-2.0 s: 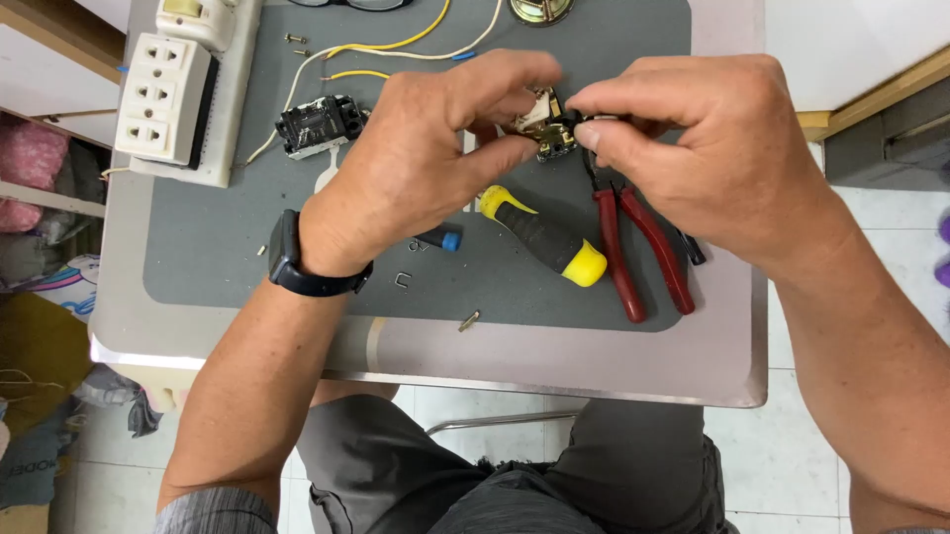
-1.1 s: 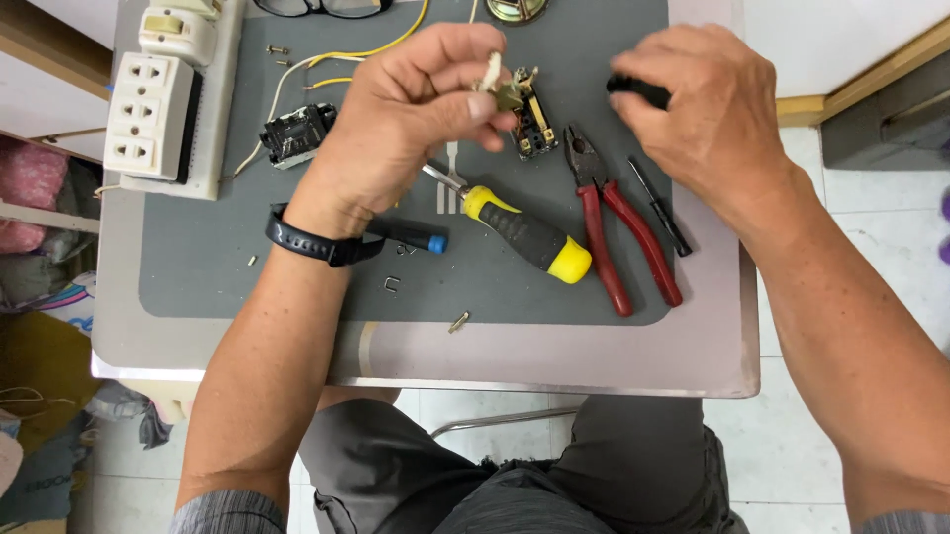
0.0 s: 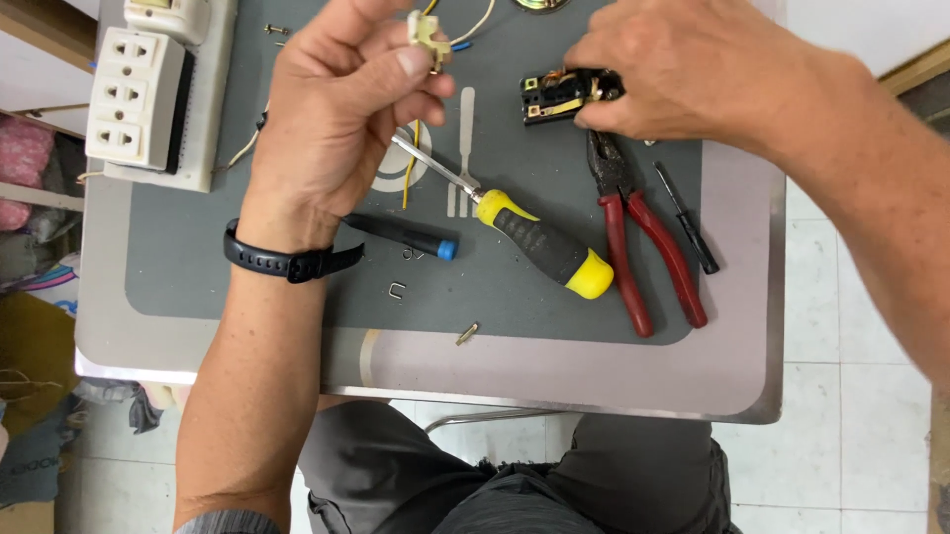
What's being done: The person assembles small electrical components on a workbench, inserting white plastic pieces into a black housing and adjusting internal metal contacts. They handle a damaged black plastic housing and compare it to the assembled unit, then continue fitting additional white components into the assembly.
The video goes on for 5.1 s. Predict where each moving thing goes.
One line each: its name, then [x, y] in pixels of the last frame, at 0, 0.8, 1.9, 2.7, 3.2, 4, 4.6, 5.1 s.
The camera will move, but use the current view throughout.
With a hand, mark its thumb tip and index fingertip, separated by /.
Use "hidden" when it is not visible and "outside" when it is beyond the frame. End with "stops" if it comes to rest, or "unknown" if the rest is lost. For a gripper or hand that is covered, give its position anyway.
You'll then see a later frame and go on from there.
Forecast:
black switch housing with brass contacts: [568, 96] [594, 92] stops
white plastic and brass contact mechanism: [427, 40] [429, 49] [514, 67] [572, 108] [565, 106] [567, 120] [575, 97] [563, 131]
left hand: [426, 58]/outside [458, 72]/[464, 55] [515, 70]/[530, 38] [554, 111]/[578, 49] [548, 115]/[553, 104] [542, 108]/[558, 114] [556, 133]/[556, 63] [581, 168]/[584, 93]
right hand: [588, 109]/[577, 64] [596, 113]/[581, 13] [623, 144]/[619, 116] [594, 130]/[580, 141] [582, 124]/[576, 95] [587, 91]/[579, 112] [612, 92]/[589, 64] [587, 118]/[547, 139]

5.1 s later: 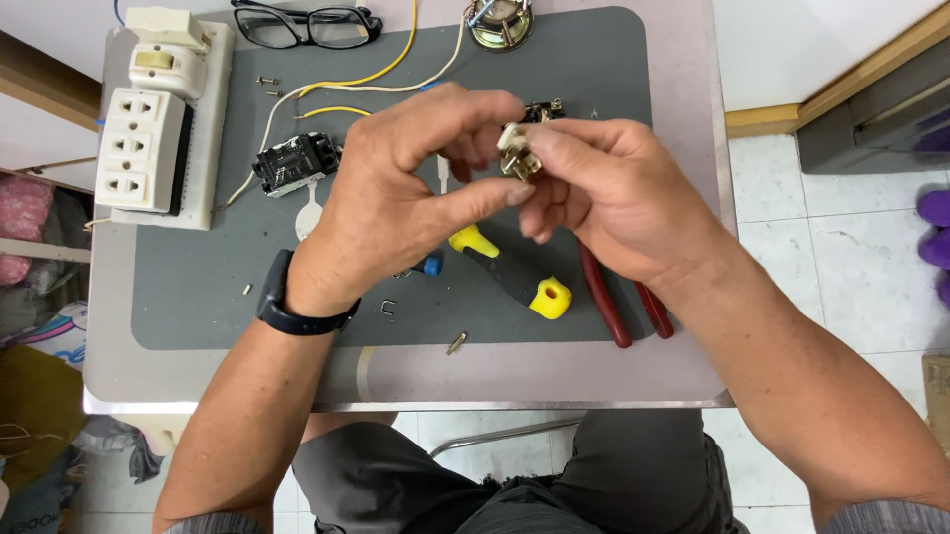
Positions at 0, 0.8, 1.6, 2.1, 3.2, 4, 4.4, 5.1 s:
black switch housing with brass contacts: [540, 114] [540, 114] [540, 114] [540, 114] [544, 131] [533, 132] stops
white plastic and brass contact mechanism: [517, 153] [516, 122] [495, 119] [513, 112] [531, 122] [514, 120] [511, 120] [500, 137]
left hand: [531, 183]/[524, 120] [504, 143]/[507, 82] [489, 113]/[494, 119] [505, 105]/[527, 118] [511, 113]/[537, 116] [500, 114]/[507, 111] [497, 120]/[504, 115] [507, 133]/[527, 91]
right hand: [535, 140]/[504, 161] [525, 147]/[512, 141] [652, 66]/[624, 38] [562, 154]/[565, 84] [558, 137]/[556, 90] [562, 138]/[554, 96] [557, 136]/[554, 93] [624, 148]/[627, 95]

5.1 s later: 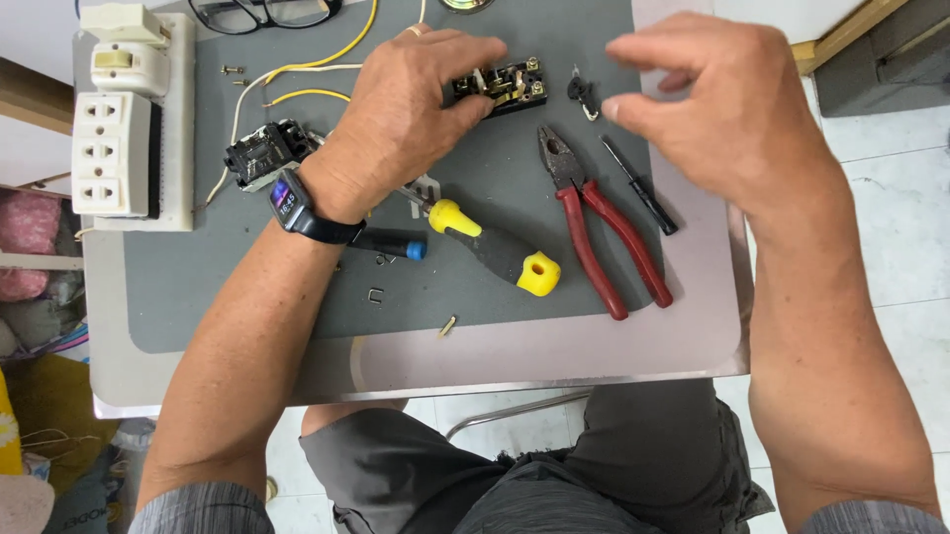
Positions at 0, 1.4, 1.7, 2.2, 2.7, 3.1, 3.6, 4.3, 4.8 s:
black switch housing with brass contacts: [500, 89] [484, 105] [473, 124] [477, 126] stops
small black toggle lever with white tip: [582, 95] [575, 28] [527, 21] [477, 19] [510, 5] [510, 3] [481, 43] [494, 84] [486, 90]
left hand: [484, 98]/[501, 49] [460, 126]/[483, 41] [465, 152]/[480, 48] [454, 31]/outside [463, 131]/[451, 18] [503, 81]/[474, 35] [488, 61]/[440, 91] [480, 144]/[479, 92] [479, 144]/[476, 99]
right hand: [610, 102]/[608, 41] [583, 39]/[593, 20] [537, 23]/[540, 15] [500, 6]/outside [528, 16]/outside [512, 3]/outside [480, 21]/[480, 14] [495, 54]/[495, 65] [483, 68]/[486, 73]

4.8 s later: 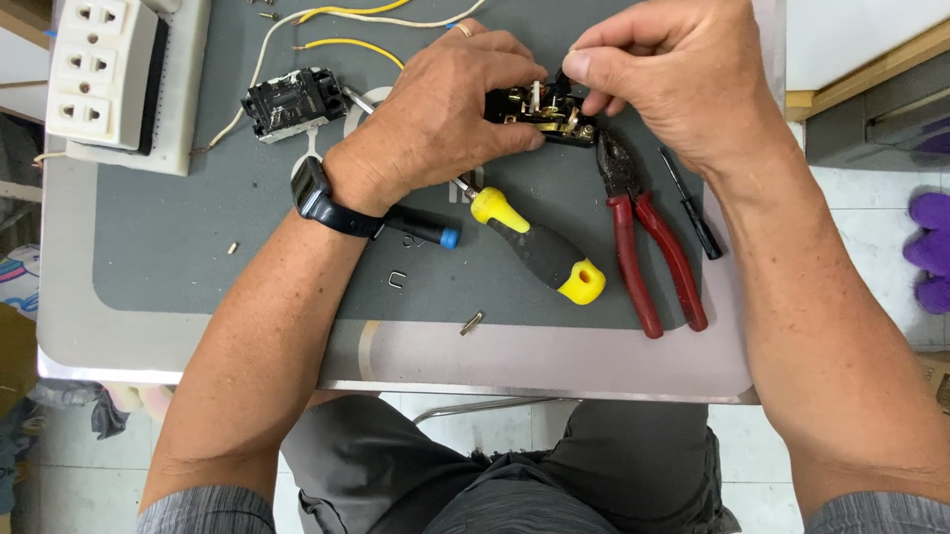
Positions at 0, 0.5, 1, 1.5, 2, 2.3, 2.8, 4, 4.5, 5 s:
small black toggle lever with white tip: [563, 82] [575, 67] [569, 40] [564, 87] [561, 94] [562, 93] [562, 91] [564, 103] [555, 96] [559, 96]
left hand: [539, 138]/[545, 88] [590, 84]/[573, 44] [570, 84]/[570, 10] [541, 134]/[545, 77] [536, 122]/[539, 90] [547, 126]/[539, 92] [548, 124]/[545, 88] [551, 114]/[547, 87] [550, 112]/[547, 92] [541, 116]/[550, 55]
right hand: [566, 57]/[568, 63] [597, 25]/[607, 54] [596, 14]/[605, 37] [574, 63]/[576, 70] [569, 62]/[573, 71] [572, 61]/[569, 77] [572, 59]/[572, 72] [582, 88]/[578, 89] [566, 75]/[568, 82] [583, 79]/[572, 79]

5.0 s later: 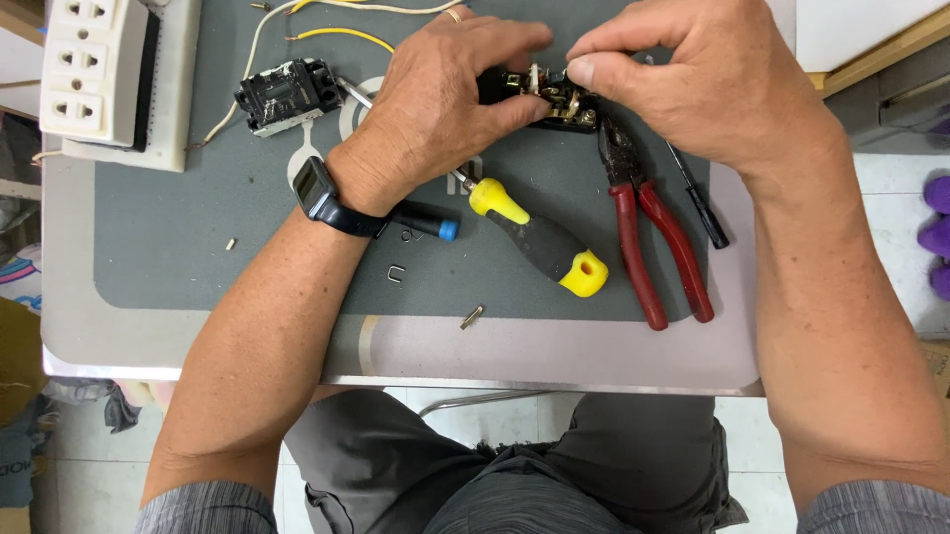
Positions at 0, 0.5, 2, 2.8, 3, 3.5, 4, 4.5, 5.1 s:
small black toggle lever with white tip: [560, 80] [564, 79] [559, 73] [532, 83] [534, 82] [547, 75] [550, 70] [558, 75] [567, 81]
left hand: [541, 102]/[549, 37] [547, 97]/[556, 62] [545, 99]/[546, 78] [522, 101]/[535, 55] [527, 87]/[523, 90] [539, 75]/[547, 72] [542, 74]/[543, 72] [584, 80]/[586, 71] [546, 106]/[561, 58]
right hand: [584, 62]/[573, 61] [587, 59]/[582, 66] [568, 64]/[554, 49] [563, 69]/[555, 58] [553, 79]/[545, 69] [572, 74]/[557, 68] [574, 77]/[560, 69] [576, 56]/[599, 90] [580, 58]/[615, 97]

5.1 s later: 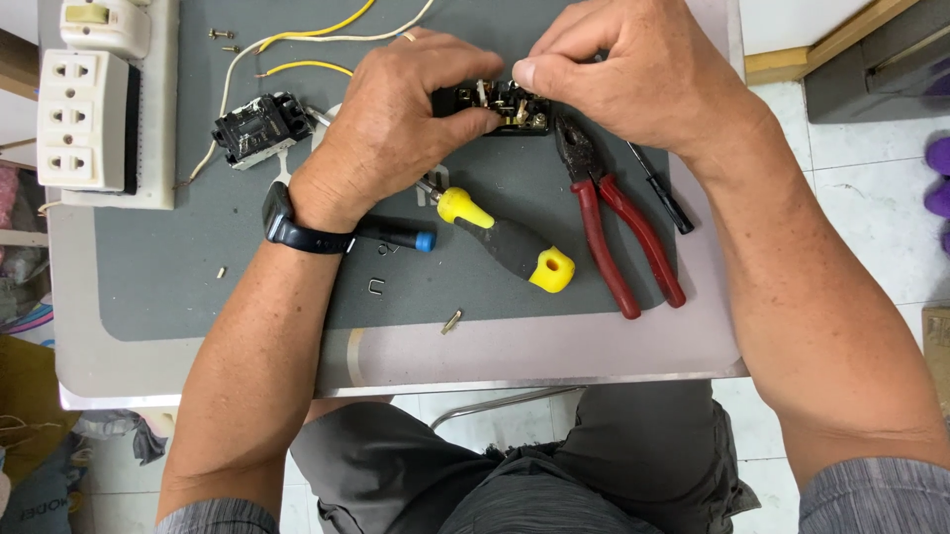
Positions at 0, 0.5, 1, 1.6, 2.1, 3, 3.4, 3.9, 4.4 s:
small black toggle lever with white tip: [511, 89] [503, 85] [508, 83] [516, 61] [541, 50] [518, 59] [525, 53] [523, 59] [518, 74]
left hand: [496, 114]/[504, 68] [497, 111]/[504, 73] [499, 108]/[503, 86] [489, 113]/[468, 94] [264, 170]/[250, 193] [339, 301]/[331, 282] [342, 305]/[328, 277] [332, 332]/[303, 281] [490, 133]/[473, 49]
right hand: [520, 66]/[558, 99] [517, 56]/[535, 79] [518, 45]/[538, 70] [532, 32]/[574, 63] [569, 23]/[583, 57] [542, 37]/[537, 57] [560, 35]/[547, 46] [558, 44]/[542, 41] [543, 56]/[523, 56]

